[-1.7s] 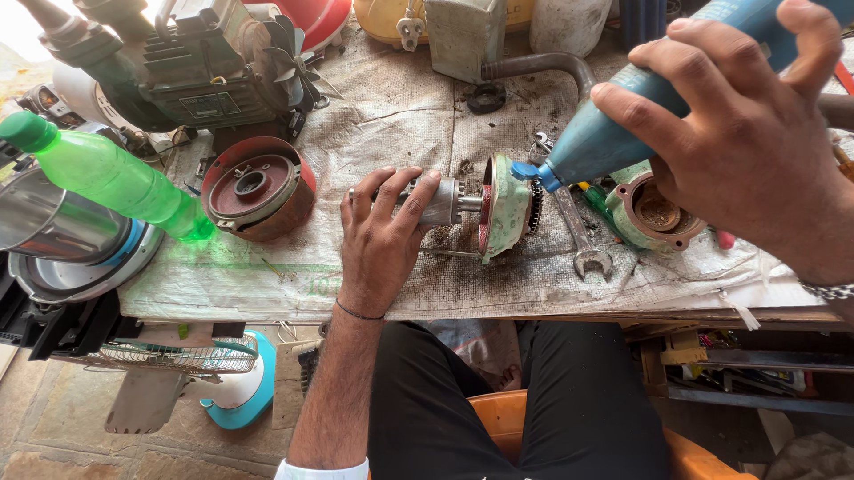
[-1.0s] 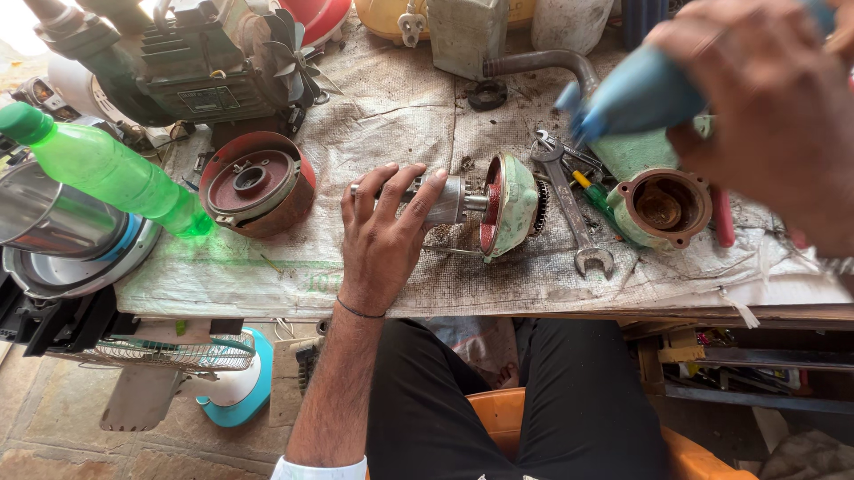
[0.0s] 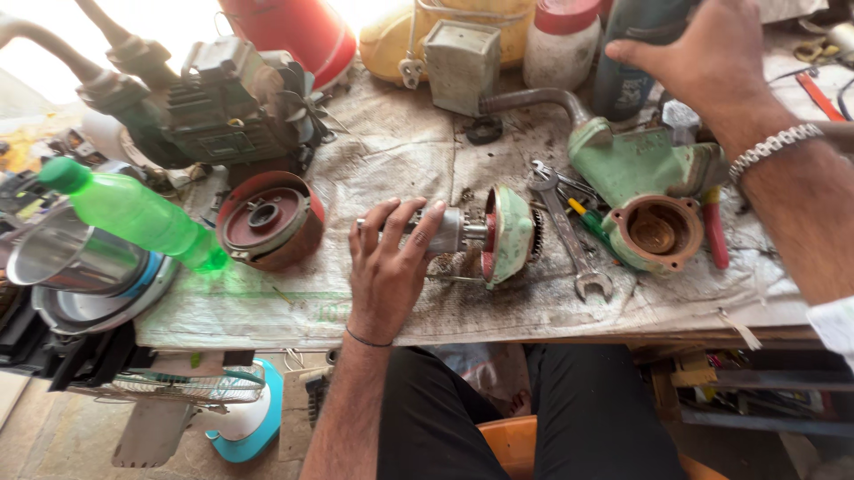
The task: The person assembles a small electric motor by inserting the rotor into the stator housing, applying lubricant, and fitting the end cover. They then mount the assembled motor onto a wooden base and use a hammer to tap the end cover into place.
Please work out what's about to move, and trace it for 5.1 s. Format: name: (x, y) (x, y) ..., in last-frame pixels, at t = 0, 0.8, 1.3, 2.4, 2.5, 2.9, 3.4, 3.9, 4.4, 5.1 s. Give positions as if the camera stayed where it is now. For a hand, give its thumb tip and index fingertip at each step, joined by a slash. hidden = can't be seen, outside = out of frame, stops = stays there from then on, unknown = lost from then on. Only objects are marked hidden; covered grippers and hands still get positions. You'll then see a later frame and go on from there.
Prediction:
left hand: (434, 249)/(441, 206) (423, 258)/(424, 200) (412, 229)/(395, 194) (442, 231)/(454, 176) (451, 260)/(447, 197) (441, 245)/(447, 208) (428, 243)/(437, 204) (445, 258)/(436, 185) (444, 263)/(438, 220) (464, 268)/(444, 222)

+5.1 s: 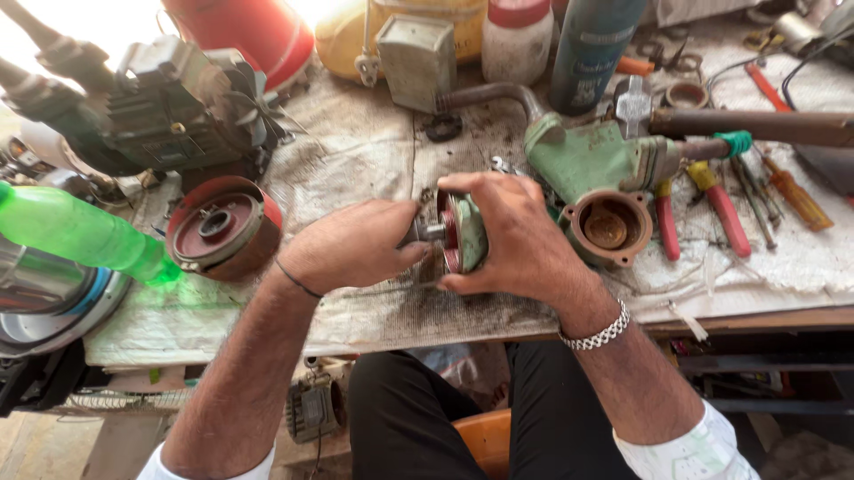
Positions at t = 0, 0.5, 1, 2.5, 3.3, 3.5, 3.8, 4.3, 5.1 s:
rotor with green end cover: (438, 232) (437, 232) (438, 228) (437, 229) (436, 231) (439, 231) (438, 232) (436, 231) (420, 229)
left hand: (433, 266)/(412, 221) (404, 281)/(403, 202) (421, 271)/(406, 213) (417, 270)/(414, 214) (409, 268)/(419, 186) (408, 248)/(426, 169) (402, 277)/(415, 181) (415, 268)/(411, 178) (428, 274)/(383, 219)
right hand: (446, 288)/(443, 182) (446, 290)/(444, 183) (444, 287)/(450, 181) (439, 301)/(445, 183) (441, 301)/(445, 184) (443, 300)/(449, 185) (442, 300)/(447, 183) (441, 300)/(448, 183) (450, 263)/(499, 203)

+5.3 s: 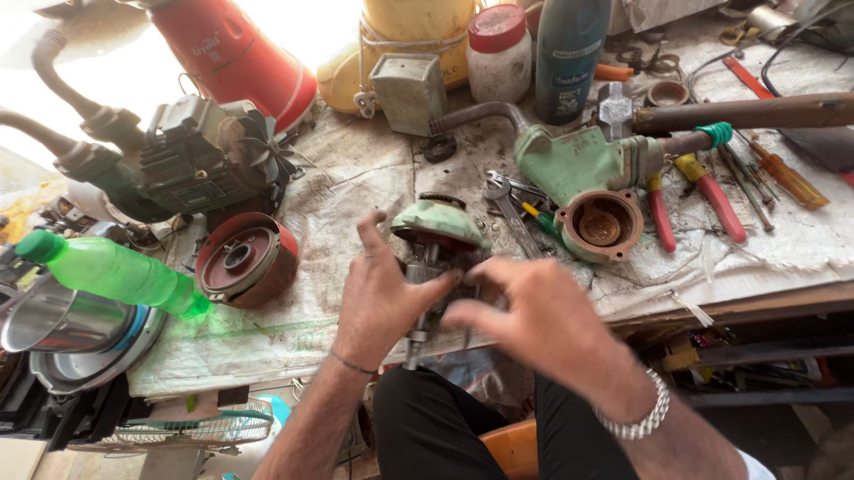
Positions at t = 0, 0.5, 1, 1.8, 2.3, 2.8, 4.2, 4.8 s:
rotor with green end cover: (432, 251) (453, 244) (470, 235) (505, 226) (509, 227) (492, 234) stops
left hand: (456, 273)/(385, 216) (432, 247)/(401, 236) (455, 263)/(414, 235) (471, 211)/(457, 182) (470, 215)/(458, 181) (496, 278)/(459, 287) (490, 275)/(475, 301) (491, 275)/(473, 302)
right hand: (455, 318)/(486, 276) (489, 295)/(489, 239) (525, 253)/(512, 200) (542, 246)/(533, 201) (553, 232)/(546, 189) (552, 261)/(537, 202) (591, 275)/(548, 168) (567, 269)/(555, 185)

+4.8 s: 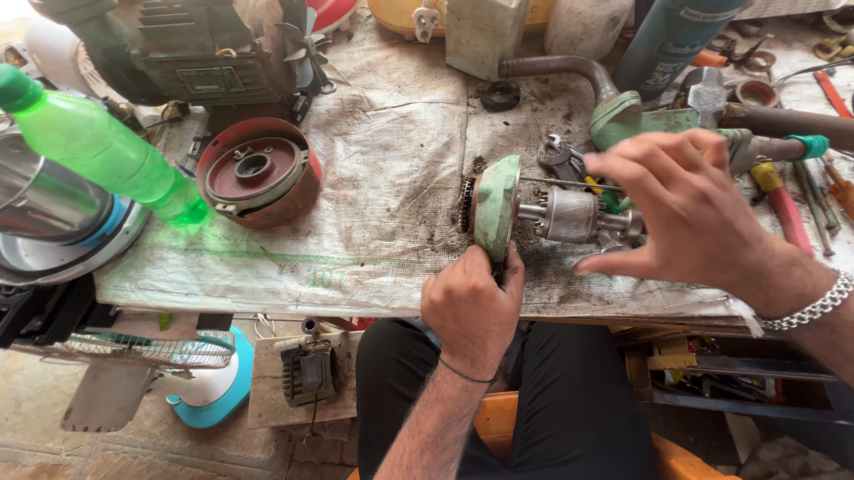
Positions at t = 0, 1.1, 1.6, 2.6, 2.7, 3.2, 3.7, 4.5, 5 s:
rotor with green end cover: (528, 211) (524, 210) (515, 202) (502, 187) (502, 184) (500, 185) (498, 184) stops
left hand: (514, 249)/(489, 272) (509, 248)/(486, 271) (526, 246)/(480, 244) (505, 233)/(475, 147) (505, 230)/(475, 146) (501, 228)/(472, 150) (498, 224)/(470, 151) (495, 234)/(471, 144) (495, 238)/(469, 144)
right hand: (588, 258)/(601, 170) (572, 241)/(574, 189) (575, 241)/(555, 169) (629, 141)/(623, 147) (627, 139)/(622, 143) (624, 138)/(619, 141) (622, 133)/(618, 136) (626, 119)/(614, 132) (561, 225)/(533, 133)

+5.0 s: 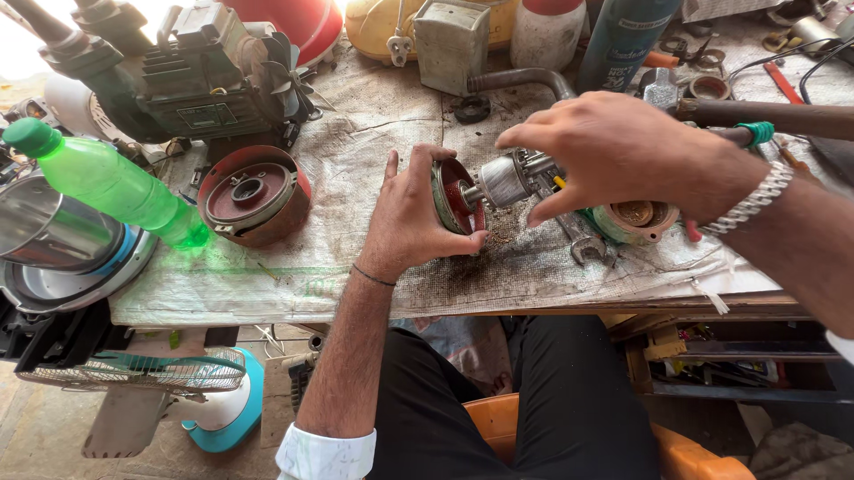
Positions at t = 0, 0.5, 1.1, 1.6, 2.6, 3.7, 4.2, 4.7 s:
rotor with green end cover: (475, 193) (475, 194) (475, 192) (498, 161) (505, 208) (492, 204) (529, 213) (531, 218)
left hand: (481, 240)/(449, 154) (481, 233)/(446, 155) (484, 235)/(445, 157) (495, 224)/(412, 138) (501, 255)/(478, 154) (519, 247)/(462, 154) (568, 257)/(488, 163) (575, 263)/(493, 168)
right hand: (543, 224)/(509, 139) (525, 207)/(495, 157) (520, 206)/(494, 150) (522, 200)/(545, 136) (505, 258)/(565, 212) (510, 265)/(518, 194) (529, 244)/(552, 178) (519, 270)/(517, 199)

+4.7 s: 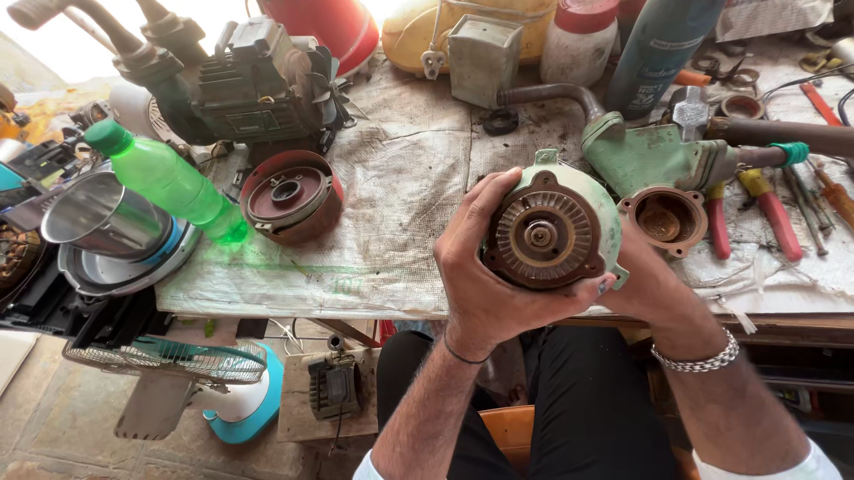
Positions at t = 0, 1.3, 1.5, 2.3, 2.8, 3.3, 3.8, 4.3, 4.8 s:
rotor with green end cover: (554, 229) (522, 245) (528, 238) (490, 236) (463, 239) (453, 237) (454, 236) (447, 235) (458, 232)
pliers with red and yellow handles: (741, 200) (741, 200) (741, 200) (741, 200) (741, 200) (741, 200) (837, 261) (609, 275) (760, 293)
left hand: (597, 275)/(519, 179) (489, 271)/(495, 188) (494, 272)/(495, 186) (425, 240)/(473, 190) (388, 248)/(446, 197) (377, 251)/(434, 199) (382, 249)/(440, 198) (377, 252)/(435, 200) (384, 246)/(441, 196)
right hand: (540, 280)/(540, 210) (548, 287)/(538, 239) (551, 284)/(566, 224) (536, 279)/(537, 213) (781, 207)/(809, 196) (711, 226)/(767, 200) (821, 310)/(822, 295) (595, 318)/(615, 264) (680, 305)/(730, 272)

